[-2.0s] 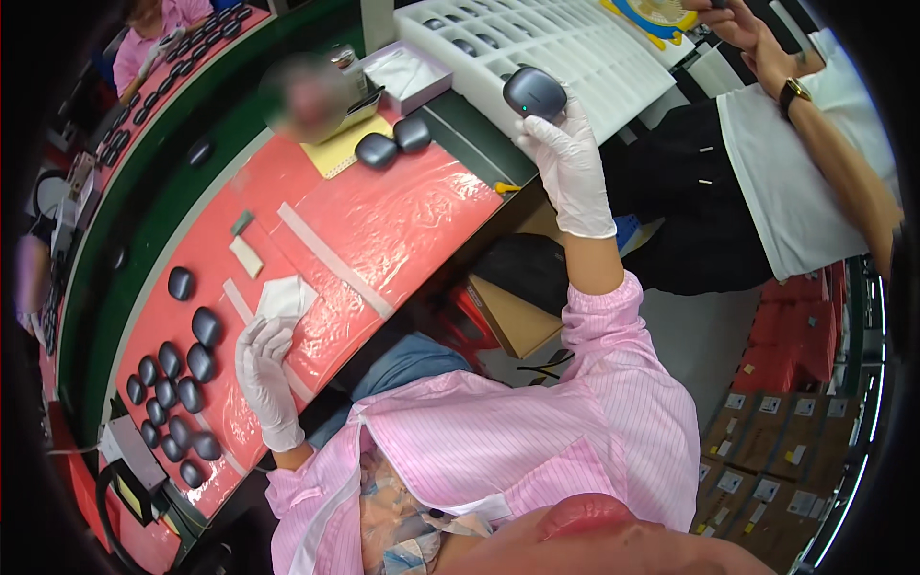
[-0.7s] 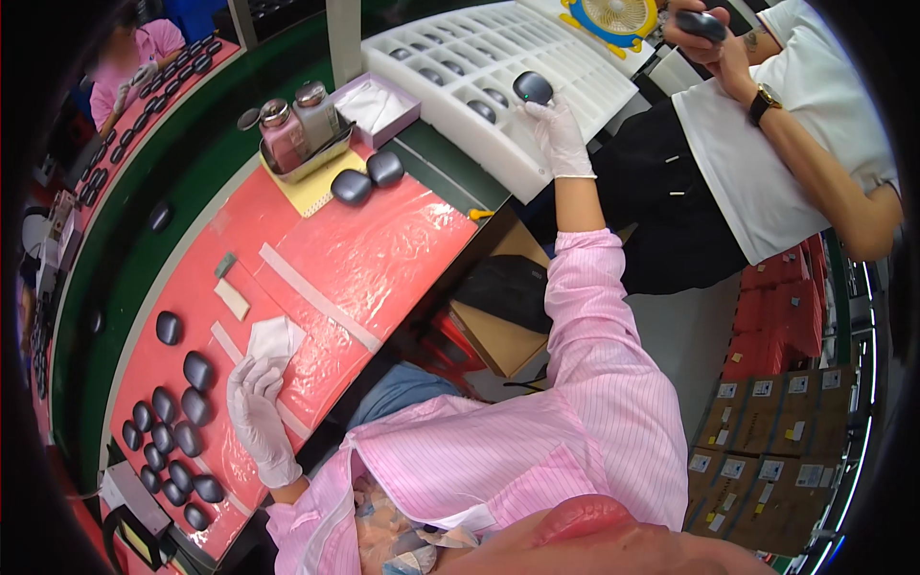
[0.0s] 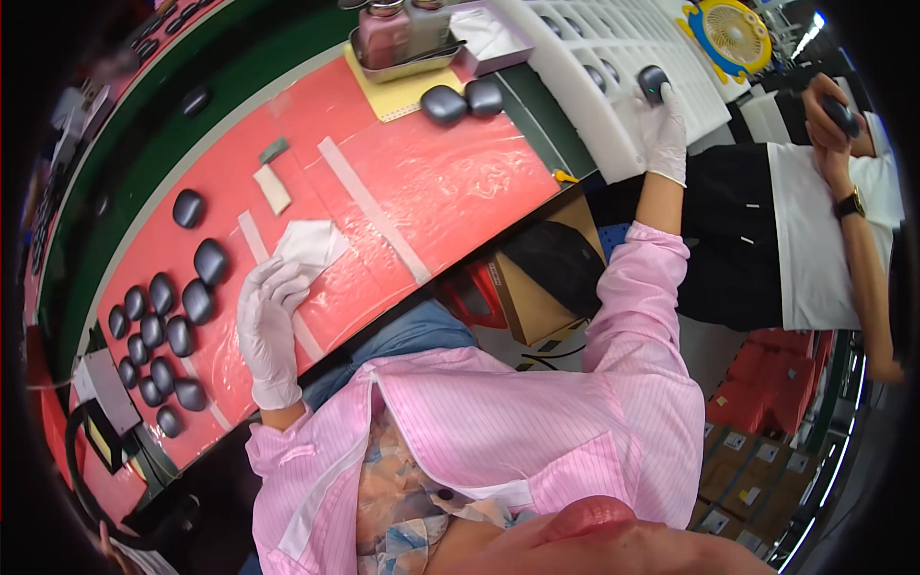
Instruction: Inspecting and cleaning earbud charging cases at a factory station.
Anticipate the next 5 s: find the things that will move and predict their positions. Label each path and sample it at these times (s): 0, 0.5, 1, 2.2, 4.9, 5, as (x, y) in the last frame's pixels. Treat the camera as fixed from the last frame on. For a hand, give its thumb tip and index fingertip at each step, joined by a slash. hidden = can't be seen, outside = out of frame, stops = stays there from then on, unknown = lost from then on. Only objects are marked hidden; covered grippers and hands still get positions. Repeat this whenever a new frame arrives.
dark gray earbud charging case: (653, 83) (479, 104) (473, 202) (469, 245) hidden hidden
dark gray earbud charging case: (483, 98) (466, 130) (447, 166) (436, 155) hidden hidden
left hand: (252, 293)/(274, 260) (252, 292)/(275, 259) (422, 126)/(466, 134) (404, 128)/(454, 126) (136, 198)/(125, 192) (138, 201)/(123, 199)
right hand: (655, 87)/(655, 75) (488, 102)/(486, 100) (488, 217)/(476, 187) (475, 249)/(465, 209) (285, 198)/(273, 186) (282, 200)/(270, 188)

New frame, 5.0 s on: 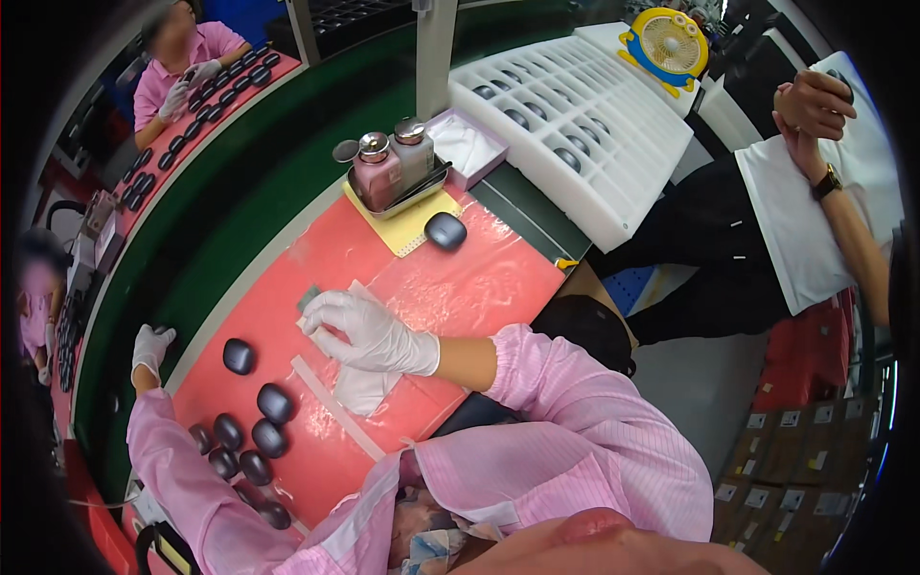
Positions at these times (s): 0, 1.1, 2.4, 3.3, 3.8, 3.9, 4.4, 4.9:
dark gray earbud charging case: (444, 230) (444, 230) (444, 230) (444, 230) (444, 230) (444, 230) (444, 230) (388, 311)
dark gray earbud charging case: hidden (330, 434) (304, 574) (330, 447) (338, 447) (342, 448) (313, 455) (292, 467)
white cleaning cloth: (364, 387) (352, 406) (371, 244) (334, 436) (347, 453) (343, 438) (359, 379) (359, 379)
left hand: (171, 333)/(155, 330) (353, 442)/(336, 427) outside/(290, 560) (282, 448)/(315, 415) (293, 439)/(326, 421) (294, 441)/(330, 419) (315, 461)/(311, 430) (301, 461)/(269, 456)
right hand: (322, 336)/(310, 328) (343, 432)/(314, 418) (374, 257)/(359, 248) (357, 417)/(327, 435) (366, 437)/(347, 453) (366, 426)/(344, 441) (388, 320)/(366, 306) (402, 323)/(379, 280)

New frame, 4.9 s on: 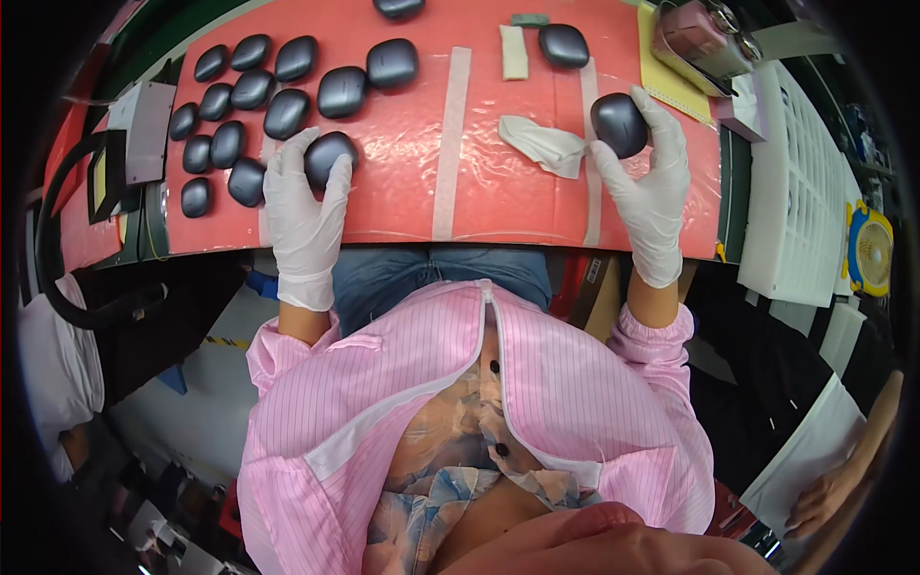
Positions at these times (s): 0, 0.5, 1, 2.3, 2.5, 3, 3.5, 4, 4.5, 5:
dark gray earbud charging case: (618, 125) (474, 203) (478, 203) (481, 202) (485, 202) (480, 206) (462, 197) (463, 199) (466, 200) (471, 203)
dark gray earbud charging case: (563, 46) (563, 46) (563, 46) (563, 46) (563, 46) (563, 46) (655, 99) (666, 128) (632, 88) (575, 70)
left hand: (347, 161)/(316, 128) (491, 243)/(484, 186) (495, 256)/(485, 198) (489, 250)/(460, 193) (488, 249)/(462, 197) (455, 178)/(503, 174) (430, 164)/(496, 181) (421, 160)/(491, 180) (406, 163)/(479, 179) (406, 156)/(477, 172)
right hand: (605, 146)/(638, 97) (507, 180)/(476, 146) (529, 130)/(484, 161) (508, 157)/(492, 153) (529, 149)/(488, 165) (556, 98)/(576, 64) (638, 128)/(682, 65) (642, 157)/(695, 103) (608, 113)/(653, 69) (573, 95)/(609, 57)

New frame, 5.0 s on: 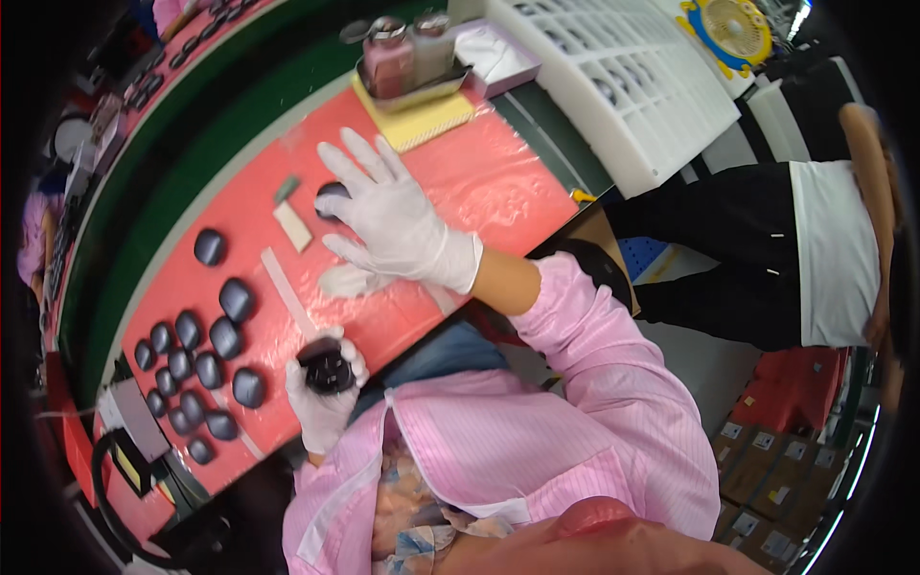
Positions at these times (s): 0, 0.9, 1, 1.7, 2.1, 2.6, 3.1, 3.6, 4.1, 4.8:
dark gray earbud charging case: (326, 367) (332, 367) (333, 367) (332, 375) (333, 376) (332, 389) (229, 496) (268, 497) (298, 392) (297, 369)
white cleaning cloth: (352, 280) (362, 268) (362, 269) (354, 277) (355, 274) (356, 269) (370, 253) (343, 274) (346, 264) (312, 341)
left hand: (281, 358)/(337, 327) (281, 353)/(346, 324) (282, 352)/(349, 324) (284, 369)/(348, 334) (290, 372)/(345, 335) (299, 396)/(349, 355) (227, 515)/(220, 503) (251, 507)/(251, 479) (253, 389)/(302, 350) (251, 360)/(280, 332)
right hand: (341, 224)/(335, 174) (405, 252)/(394, 243) (401, 255)/(390, 246) (377, 263)/(368, 263) (385, 259)/(377, 260) (393, 248)/(386, 251) (406, 226)/(390, 220) (362, 277)/(342, 275) (364, 268)/(345, 264) (340, 336)/(305, 351)

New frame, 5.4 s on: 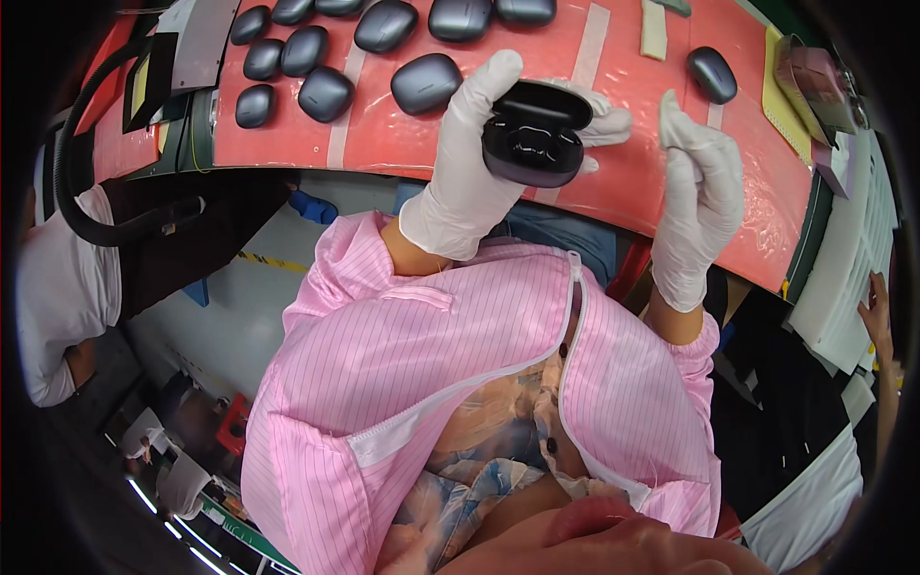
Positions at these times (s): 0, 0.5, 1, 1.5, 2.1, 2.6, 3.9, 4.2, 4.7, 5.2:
dark gray earbud charging case: (535, 137) (545, 161) (550, 172) (556, 157) (528, 124) (536, 136) (599, 153) (599, 157) (589, 154) (593, 154)
white cleaning cloth: (676, 121) (646, 156) (582, 181) (593, 181) (597, 163) (558, 124) (682, 129) stops
left hand: (505, 58)/(583, 94) (507, 119)/(596, 122) (517, 157)/(596, 134) (508, 144)/(599, 117) (435, 76)/(531, 95) (472, 71)/(562, 113) (594, 208)/(607, 158) (595, 220)/(605, 157) (585, 199)/(605, 163) (556, 138)/(606, 165)
right hand: (658, 159)/(667, 117) (647, 183)/(649, 159) (627, 205)/(590, 179) (616, 213)/(600, 192) (614, 189)/(585, 170) (603, 142)/(570, 121) (637, 206)/(627, 116) (641, 166)/(623, 114) (621, 183)/(626, 108) (592, 204)/(604, 110)

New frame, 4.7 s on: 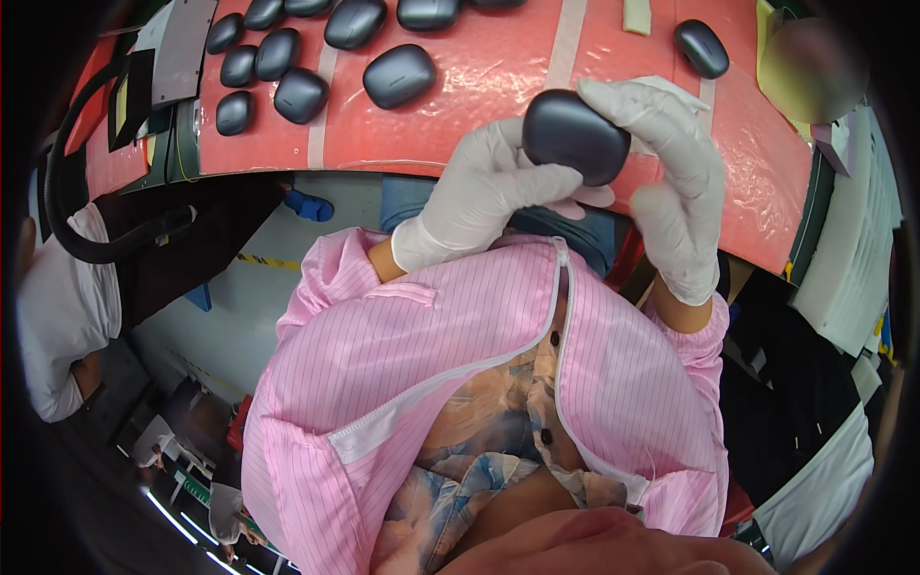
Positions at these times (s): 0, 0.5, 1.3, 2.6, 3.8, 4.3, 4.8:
dark gray earbud charging case: (575, 137) (579, 137) (619, 145) (804, 164) stops
dark gray earbud charging case: (701, 47) (701, 47) (701, 47) (673, 163) (228, 189) (383, 129) (479, 148)
white cleaning cloth: (670, 95) (670, 95) (670, 95) (670, 95) (629, 113) (613, 132) (593, 130)
left hand: (569, 185)/(590, 146) (531, 122)/(591, 147) (644, 210)/(643, 61) (652, 211)/(663, 151) (209, 194)/(219, 179) (286, 118)/(392, 92) (399, 89)/(526, 108)
right hand: (604, 166)/(605, 85) (576, 189)/(586, 90) (666, 174)/(740, 119) (741, 179)/(722, 142) (676, 131)/(663, 108) (625, 140)/(609, 118) (599, 153)/(583, 128)

